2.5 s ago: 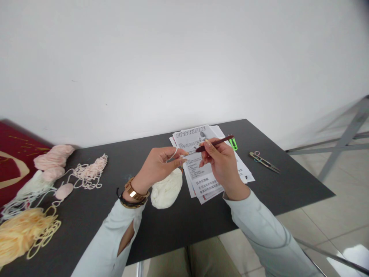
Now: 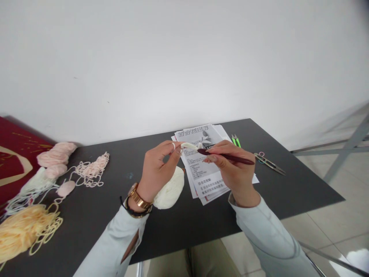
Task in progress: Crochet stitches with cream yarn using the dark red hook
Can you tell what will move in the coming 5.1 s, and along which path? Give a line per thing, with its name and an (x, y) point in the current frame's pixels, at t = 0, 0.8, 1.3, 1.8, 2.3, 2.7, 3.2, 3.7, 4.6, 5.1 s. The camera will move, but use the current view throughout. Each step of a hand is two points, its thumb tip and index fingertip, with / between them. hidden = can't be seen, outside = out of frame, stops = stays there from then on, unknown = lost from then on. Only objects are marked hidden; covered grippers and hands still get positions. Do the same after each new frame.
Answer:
dark red crochet hook: (220, 155) (220, 152) (217, 153) (215, 151) (219, 153) (230, 157) (228, 146) (227, 146) (223, 147) (226, 150)
cream crochet piece with working yarn: (187, 147) (185, 157) (190, 159) (178, 167) (191, 161) (190, 162) (192, 159) (192, 161) (191, 158) (191, 164)
left hand: (179, 150)/(186, 147) (180, 152)/(182, 155) (186, 150)/(185, 151) (185, 156)/(181, 165) (186, 152)/(186, 151) (187, 157)/(189, 157) (195, 161)/(197, 159) (195, 158)/(195, 164) (196, 160)/(196, 155) (199, 165)/(195, 165)
right hand: (207, 157)/(211, 152) (216, 148)/(215, 147) (214, 149)/(214, 147) (212, 151)/(209, 148) (209, 151)/(211, 146) (217, 153)/(216, 154) (222, 138)/(221, 147) (220, 137)/(221, 149) (217, 137)/(218, 148) (220, 143)/(220, 153)

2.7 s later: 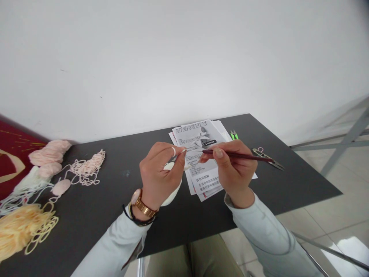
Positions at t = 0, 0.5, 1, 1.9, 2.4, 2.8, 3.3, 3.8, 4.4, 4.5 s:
dark red crochet hook: (228, 154) (226, 142) (225, 141) (221, 143) (224, 146) (213, 145) (218, 145) (217, 145) (222, 159) (216, 170)
cream crochet piece with working yarn: (187, 158) (189, 155) (189, 158) (187, 155) (188, 161) (187, 162) (187, 162) (188, 166) (186, 161) (185, 160)
left hand: (183, 153)/(185, 154) (191, 158)/(194, 156) (191, 155)/(192, 161) (193, 156)/(193, 152) (196, 162)/(192, 162) (196, 163)/(191, 164) (195, 165)/(190, 164) (196, 171)/(191, 171) (187, 159)/(183, 166) (185, 157)/(181, 166)
right hand: (214, 150)/(214, 151) (220, 133)/(218, 143) (218, 132)/(219, 145) (215, 132)/(216, 144) (217, 138)/(218, 149) (208, 134)/(210, 147) (216, 134)/(216, 147) (214, 135)/(216, 148) (203, 159)/(204, 162) (196, 167)/(198, 169)

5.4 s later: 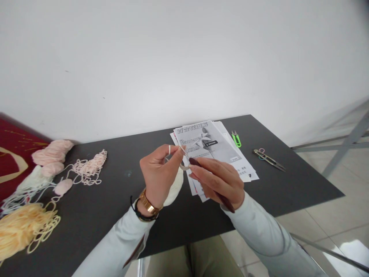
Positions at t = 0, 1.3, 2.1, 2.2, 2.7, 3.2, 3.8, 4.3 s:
dark red crochet hook: (206, 178) (216, 158) (221, 146) (227, 147) (229, 156) (223, 143) (228, 152) (222, 149)
left hand: (183, 149)/(183, 150) (178, 147)/(179, 147) (190, 156)/(188, 158) (190, 154)/(189, 157) (181, 149)/(186, 154) (187, 149)/(190, 153) (187, 150)/(188, 154) (188, 151)/(186, 155)
right hand: (194, 178)/(192, 172) (206, 159)/(208, 151) (219, 144)/(216, 145) (223, 147)/(222, 147) (217, 155)/(216, 153) (221, 141)/(220, 141) (217, 151)/(218, 149) (216, 149)/(216, 148)

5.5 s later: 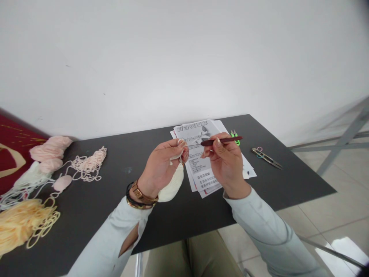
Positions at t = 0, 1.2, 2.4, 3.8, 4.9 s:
dark red crochet hook: (216, 142) (197, 134) (201, 143) (202, 147) (207, 146)
cream crochet piece with working yarn: (178, 155) (188, 157) (191, 166) (185, 151) (191, 146)
left hand: (189, 147)/(185, 150) (198, 155)/(195, 135) (200, 158)/(196, 131) (189, 140)/(184, 144) (175, 134)/(176, 119)
right hand: (215, 139)/(214, 140) (182, 143)/(181, 143) (191, 138)/(187, 139) (181, 158)/(184, 146) (192, 148)/(193, 147)

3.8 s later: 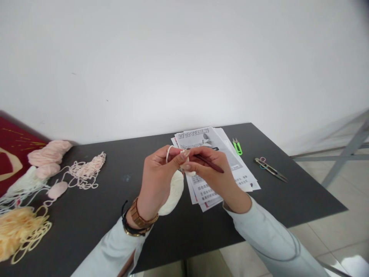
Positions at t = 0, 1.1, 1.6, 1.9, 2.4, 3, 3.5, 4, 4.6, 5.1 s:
dark red crochet hook: (204, 160) (209, 160) (207, 164) (236, 153) (233, 154) (227, 151) (227, 152) (227, 151) (215, 151) (203, 152)
cream crochet piece with working yarn: (186, 163) (192, 159) (190, 163) (190, 161) (193, 163) (196, 169) (196, 170) (194, 172) (194, 169) (190, 165)
left hand: (190, 153)/(185, 156) (176, 146)/(177, 131) (190, 157)/(176, 124) (188, 154)/(171, 122) (189, 157)/(172, 123) (191, 162)/(174, 124) (192, 165)/(176, 125) (193, 169)/(189, 129) (193, 165)/(183, 125) (188, 158)/(166, 119)
right hand: (181, 171)/(185, 158) (193, 161)/(194, 160) (189, 167)/(187, 163) (232, 148)/(220, 141) (232, 148)/(227, 150) (228, 142)/(221, 148) (225, 143)/(220, 149) (224, 141)/(219, 150) (215, 143)/(210, 148) (203, 148)/(200, 147)

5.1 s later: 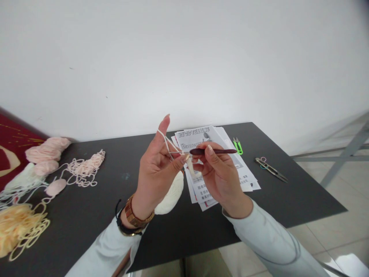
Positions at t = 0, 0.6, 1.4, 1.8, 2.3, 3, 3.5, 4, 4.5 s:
dark red crochet hook: (204, 152) (206, 153) (204, 157) (202, 159) (202, 160) (195, 152) (196, 156) (198, 156) (203, 153)
cream crochet piece with working yarn: (191, 164) (191, 158) (191, 164) (192, 166) (191, 167) (177, 162) (179, 164) (187, 167) (188, 164)
left hand: (189, 157)/(166, 117) (187, 155)/(178, 123) (186, 163)/(180, 122) (190, 168)/(189, 127) (188, 164)/(178, 121) (182, 161)/(178, 123) (178, 165)/(176, 120) (186, 165)/(176, 123) (187, 168)/(180, 129)
right hand: (205, 147)/(201, 146) (194, 154)/(195, 150) (198, 160)/(200, 155) (195, 163)/(197, 158) (198, 163)/(200, 159) (198, 150)/(198, 150) (204, 151)/(201, 150) (201, 153)/(199, 151) (207, 150)/(202, 148)

